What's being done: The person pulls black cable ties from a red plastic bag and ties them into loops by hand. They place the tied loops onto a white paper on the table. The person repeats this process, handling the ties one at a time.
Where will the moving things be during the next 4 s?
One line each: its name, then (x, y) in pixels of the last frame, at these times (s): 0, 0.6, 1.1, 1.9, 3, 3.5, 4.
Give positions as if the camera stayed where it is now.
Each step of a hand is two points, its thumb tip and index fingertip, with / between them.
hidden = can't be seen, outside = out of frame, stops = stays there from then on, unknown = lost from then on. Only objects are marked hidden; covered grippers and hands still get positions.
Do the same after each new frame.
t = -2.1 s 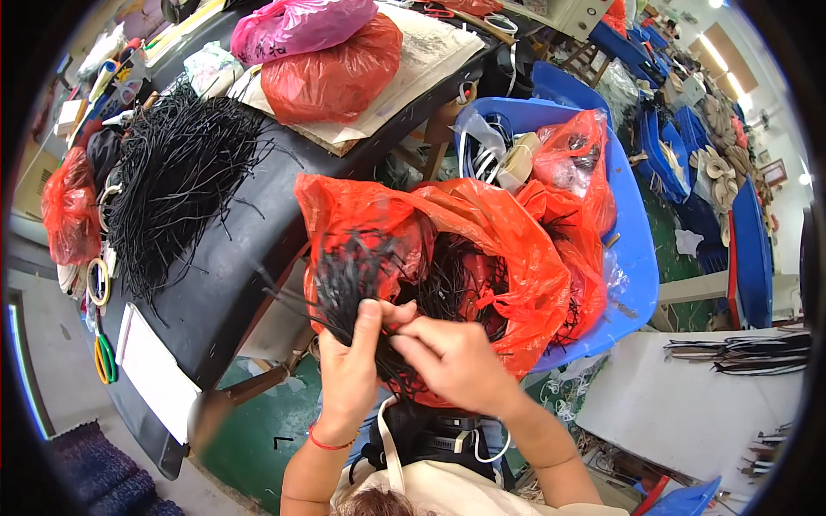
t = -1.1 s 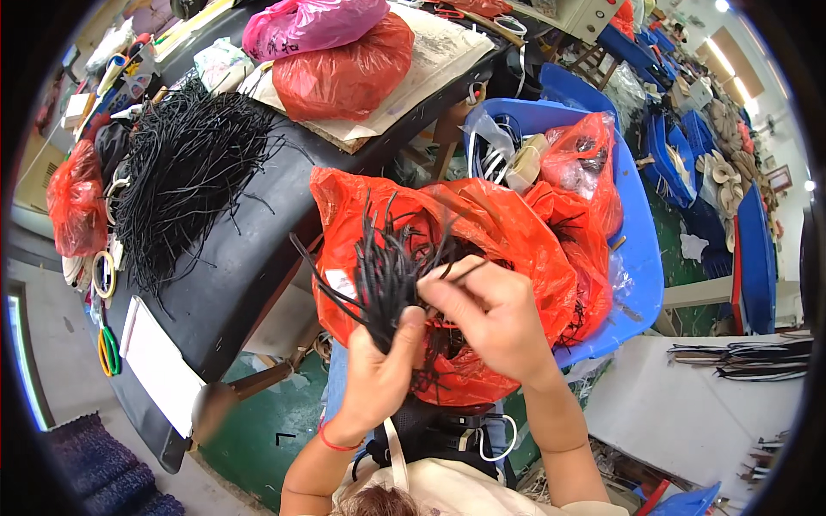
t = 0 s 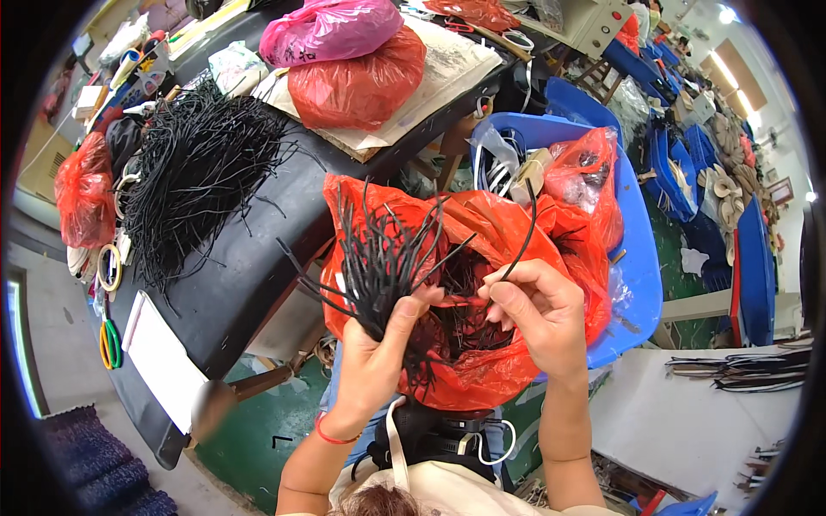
bundle of black ties: (383, 284) (332, 289) (347, 291) (339, 292) (401, 291) (412, 293) (374, 292)
left hand: (412, 300)/(433, 293) (355, 302)/(376, 312) (364, 303)/(383, 314) (351, 297)/(377, 319) (430, 300)/(437, 295) (433, 313)/(448, 314) (393, 302)/(403, 325)
right hand: (497, 287)/(490, 279) (471, 258)/(466, 255) (496, 282)/(498, 278) (469, 336)/(475, 332) (434, 404)/(441, 394) (480, 257)/(463, 267) (462, 283)/(474, 286)

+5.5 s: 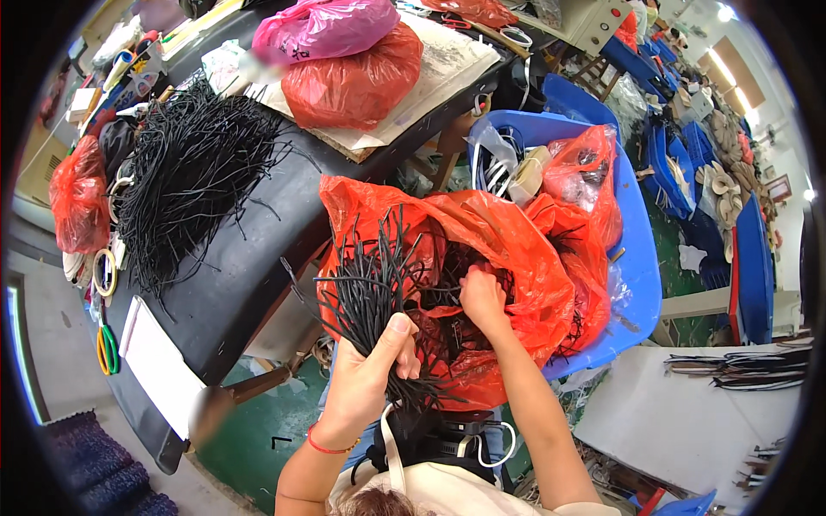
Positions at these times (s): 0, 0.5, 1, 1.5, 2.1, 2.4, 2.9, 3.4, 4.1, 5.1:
bundle of black ties: (372, 299) (389, 302) (395, 305) (364, 303) (362, 305) (364, 312) (408, 301) (327, 320) (173, 125) hidden
large red plastic bag: (454, 290) (454, 290) (454, 290) (454, 290) (454, 290) (454, 290) (454, 290) (454, 290) (444, 291) (505, 317)
left hand: (400, 316)/(412, 332) (427, 320)/(422, 328) (428, 324)/(428, 303) (401, 314)/(400, 299) (390, 321)/(400, 304) (402, 333)/(399, 306) (432, 320)/(446, 315) (335, 312)/(355, 324) (188, 147)/(165, 129) (300, 201)/(296, 204)
right hand: (464, 279)/(473, 280) (494, 289)/(486, 291) (439, 367)/(434, 343) (440, 360)/(434, 342) (479, 286)/(484, 289) (465, 284)/(474, 289) (459, 330)/(460, 332) (476, 318)/(481, 285) (478, 331)/(487, 310) (612, 338)/(619, 328)

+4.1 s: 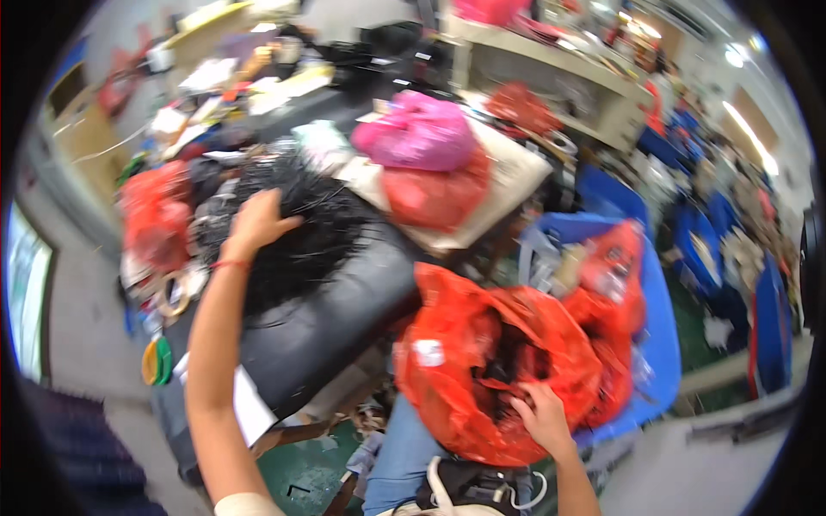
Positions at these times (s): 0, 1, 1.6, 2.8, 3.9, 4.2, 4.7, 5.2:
large red plastic bag: (493, 368) (534, 376) (505, 389) (499, 390) (568, 438) (510, 404) (459, 388) (470, 417)
pink plastic bag: (416, 133) (416, 133) (416, 133) (416, 133) (416, 133) (416, 133) (403, 135) (702, 393)
left hand: (290, 215)/(268, 191) (414, 289)/(408, 290) (394, 454)/(403, 414) (336, 388)/(337, 364) (532, 455)/(516, 333) (450, 407)/(449, 361) (357, 407)/(354, 412) (337, 397)/(394, 382)
right hand: (517, 401)/(525, 385) (626, 402)/(632, 393) (530, 419)/(528, 403) (619, 369)/(629, 357) (501, 447)/(520, 405) (514, 390)/(511, 345) (412, 148)/(415, 129) (705, 331)/(701, 302)

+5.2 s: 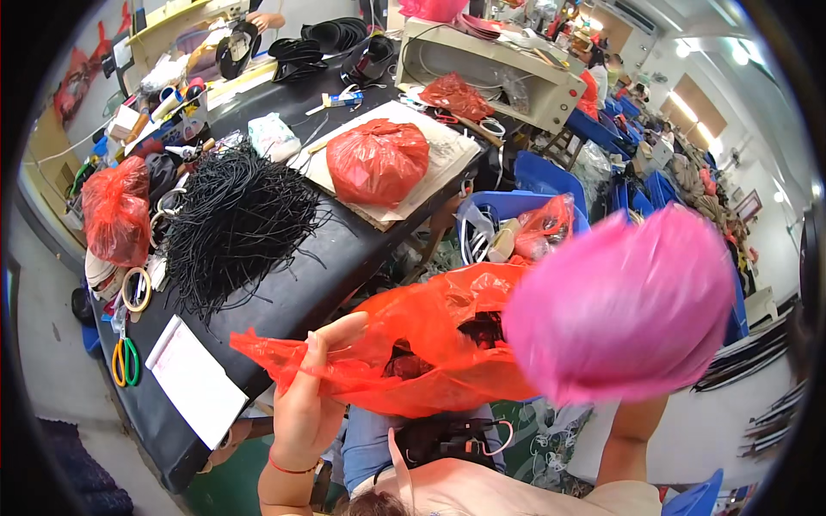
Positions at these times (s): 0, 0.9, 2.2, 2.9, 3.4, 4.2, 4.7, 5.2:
large red plastic bag: (419, 346) (377, 311) (447, 357) (446, 356) (428, 367) (466, 342) (448, 353) (416, 357)
pink plastic bag: (622, 307) (416, 286) hidden hidden hidden hidden hidden hidden
small stuffed red plastic bag: (378, 161) (366, 168) (422, 374) hidden hidden hidden hidden hidden
left hand: (304, 340)/(349, 324) (300, 341)/(306, 324) (351, 343)/(347, 320) (382, 308)/(400, 315) (442, 346)/(446, 313) (399, 357)/(412, 351) (391, 330)/(393, 322) (347, 405)/(344, 399)
right hand: (610, 255)/(602, 235) (338, 189)/(358, 141) (537, 403)/(549, 370) (554, 353)/(550, 350) (432, 333)/(429, 319) (438, 330)/(430, 319) (428, 287)/(438, 293) (471, 292)/(478, 292)

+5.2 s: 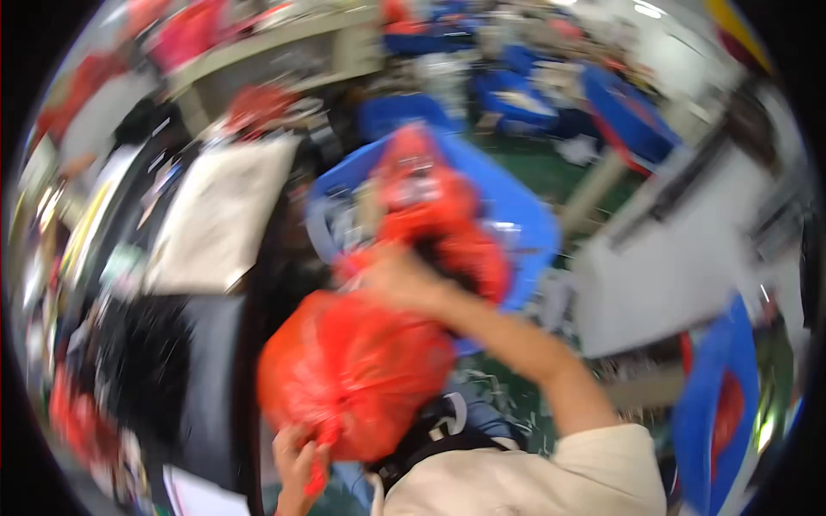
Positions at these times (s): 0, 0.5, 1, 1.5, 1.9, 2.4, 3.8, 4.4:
large red plastic bag: (355, 374) (410, 350) hidden (755, 415) (755, 415) hidden hidden hidden
blue plastic tub: (716, 406) (716, 406) (716, 406) hidden (753, 421) (736, 372) hidden hidden
left hand: (323, 450)/(317, 448) (335, 442)/(286, 426) (301, 390)/(267, 374) (319, 385)/(307, 366) (284, 426)/(277, 417) (317, 461)/(313, 458) (352, 501)/(355, 497) (190, 420)/(143, 395)
right hand: (368, 281)/(377, 275) (362, 322)/(367, 315) unknown

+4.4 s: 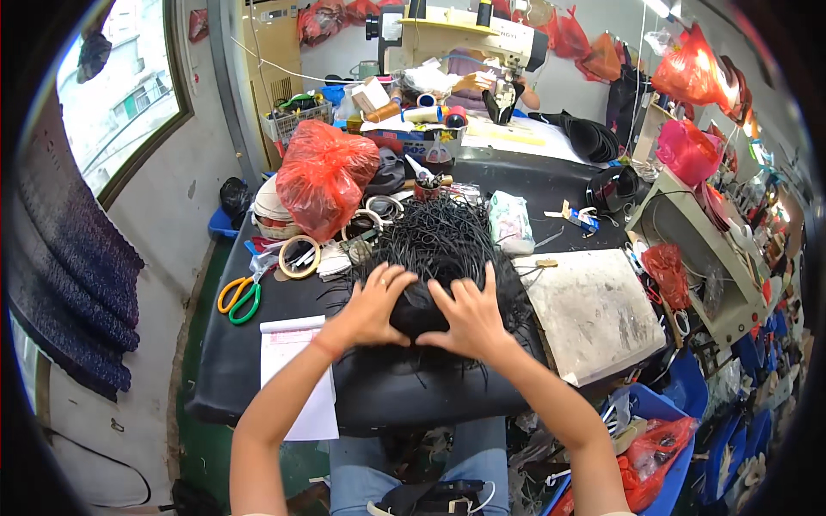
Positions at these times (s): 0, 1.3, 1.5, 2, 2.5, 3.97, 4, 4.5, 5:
single black tie: hidden hidden hidden (512, 224) (436, 418) (436, 428) stops
left hand: (404, 344)/(412, 277) (451, 388)/(457, 368) (444, 397)/(445, 374) (431, 391)/(430, 372) (419, 433)/(425, 427) (429, 434)/(436, 432) (428, 434)/(435, 432) (425, 440)/(434, 431) (421, 436)/(426, 424)
right hand: (425, 341)/(437, 284) (494, 339)/(497, 335) (483, 342)/(486, 339) (521, 264)/(518, 263) (462, 408)/(461, 397) (442, 433)/(444, 425) (443, 434)/(444, 425) (447, 429)/(446, 426) (435, 451)/(429, 440)

